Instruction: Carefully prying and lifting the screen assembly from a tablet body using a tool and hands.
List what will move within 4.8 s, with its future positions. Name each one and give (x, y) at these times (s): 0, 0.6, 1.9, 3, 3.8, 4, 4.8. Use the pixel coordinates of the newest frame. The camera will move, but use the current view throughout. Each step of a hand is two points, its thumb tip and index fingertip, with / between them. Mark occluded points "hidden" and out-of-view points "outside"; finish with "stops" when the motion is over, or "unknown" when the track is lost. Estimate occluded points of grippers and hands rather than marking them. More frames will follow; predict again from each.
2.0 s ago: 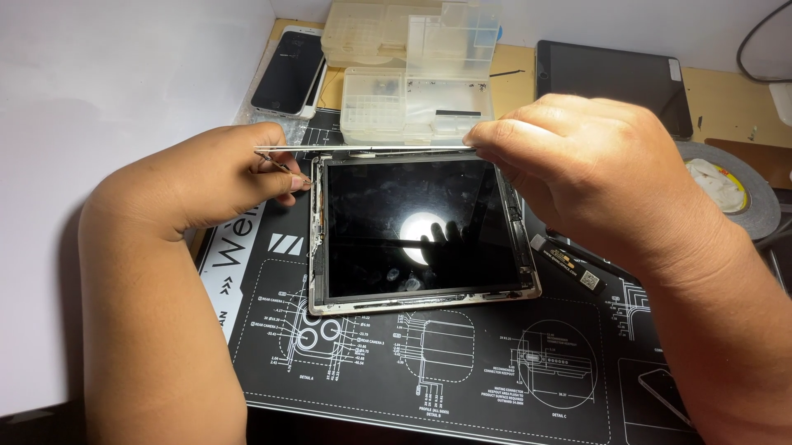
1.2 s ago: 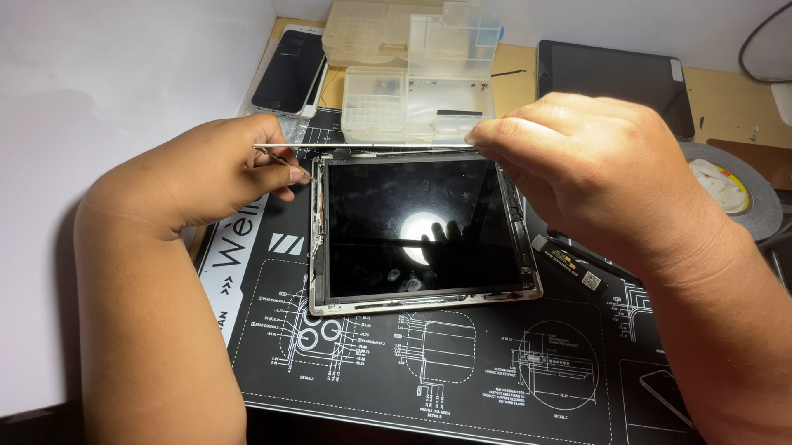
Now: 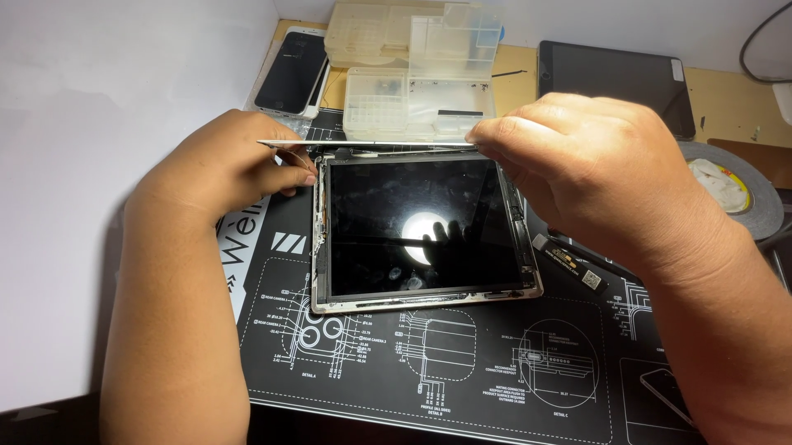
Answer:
left hand: (309, 179)/(299, 195) (307, 163)/(293, 180) (310, 164)/(303, 149) (316, 170)/(303, 164) (304, 154)/(294, 167) (304, 173)/(287, 164) (319, 160)/(305, 166)
right hand: (498, 138)/(487, 139) (500, 134)/(488, 139) (499, 134)/(488, 138) (499, 124)/(493, 130) (502, 117)/(497, 127) stops

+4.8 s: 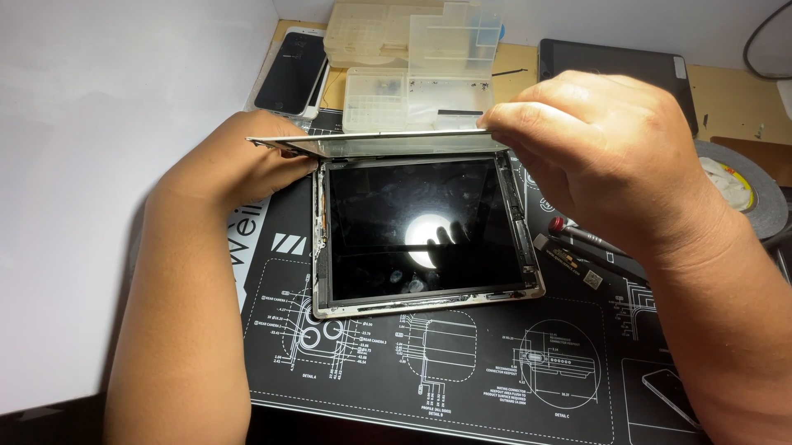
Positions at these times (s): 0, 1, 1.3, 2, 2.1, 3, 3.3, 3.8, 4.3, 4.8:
tablet front glass panel: (386, 143) (405, 126) (404, 117) (410, 93) (410, 90) (416, 82) stops
left hand: (319, 160)/(305, 167) (323, 162)/(336, 144) (319, 163)/(334, 148) (309, 156)/(326, 154) (310, 158)/(314, 160) (313, 156)/(310, 166) stops
right hand: (499, 116)/(495, 130) (538, 90)/(520, 85) (548, 69)/(516, 68) (582, 88)/(521, 20) (582, 86)/(522, 4) (550, 92)/outside (531, 98)/outside (526, 102)/(583, 13) (540, 91)/(564, 6) (550, 95)/(565, 9)

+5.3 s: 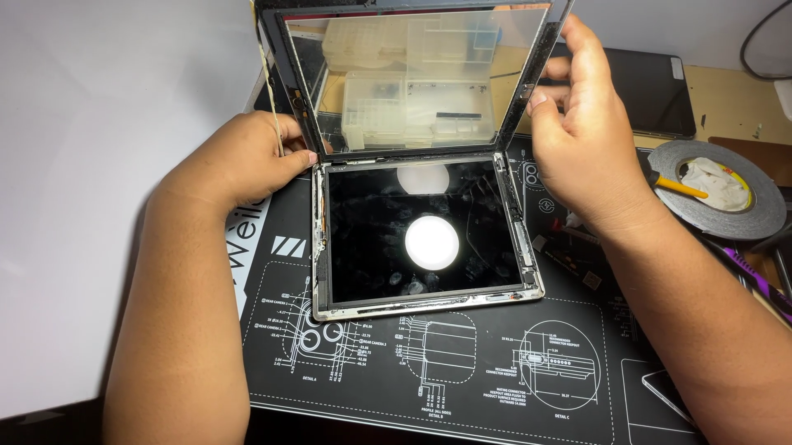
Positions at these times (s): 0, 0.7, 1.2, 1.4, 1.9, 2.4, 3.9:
left hand: (312, 155)/(311, 168) (324, 169)/(313, 164) (305, 217)/(309, 65) (202, 178)/(303, 49) (67, 64)/(308, 8) (268, 42)/outside (287, 82)/(281, 34)
right hand: (542, 97)/(558, 17) (535, 99)/(559, 18) (524, 104)/(565, 19) (525, 107)/(556, 17) (515, 112)/(557, 18) stops

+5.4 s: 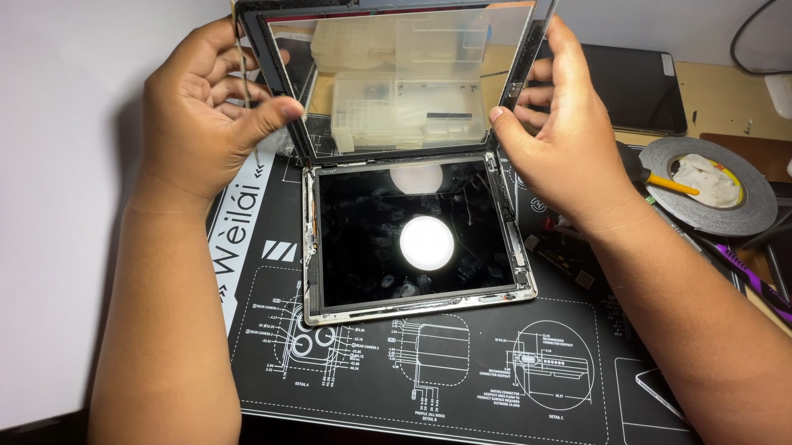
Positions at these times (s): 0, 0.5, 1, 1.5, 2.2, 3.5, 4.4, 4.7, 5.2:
red-capped precision screwdriver: (569, 232) (569, 232) (569, 232) (569, 232) (569, 232) (569, 232) (569, 232) (555, 221) (553, 226)
left hand: (305, 104)/(264, 35) (259, 87)/(270, 79) (276, 106)/(295, 100) (305, 154)/(329, 142) stops
right hand: (497, 113)/(548, 17) (497, 113)/(543, 17) (496, 113)/(545, 17) (494, 115)/(548, 20) (528, 160)/(543, 166) (561, 252)/(586, 279) (575, 243)/(589, 240) (577, 232)/(580, 223) (563, 229)/(579, 229)

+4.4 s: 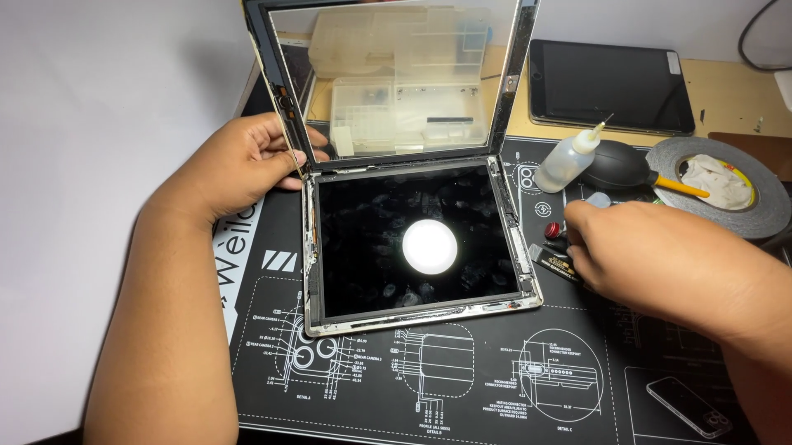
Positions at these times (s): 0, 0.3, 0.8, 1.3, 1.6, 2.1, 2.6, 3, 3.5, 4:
red-capped precision screwdriver: (563, 234) (563, 231) (560, 236) (545, 229) (558, 207) (574, 200) (553, 255) (545, 257) (542, 262) (539, 262)
right hand: (583, 248)/(597, 245) (584, 237)/(587, 227) (570, 234)/(587, 233) (552, 239)/(571, 239) (550, 206)/(562, 203) (552, 195)/(580, 155) (552, 243)/(574, 228) (546, 236)/(573, 222) (540, 243)/(563, 231) (540, 237)/(558, 227)

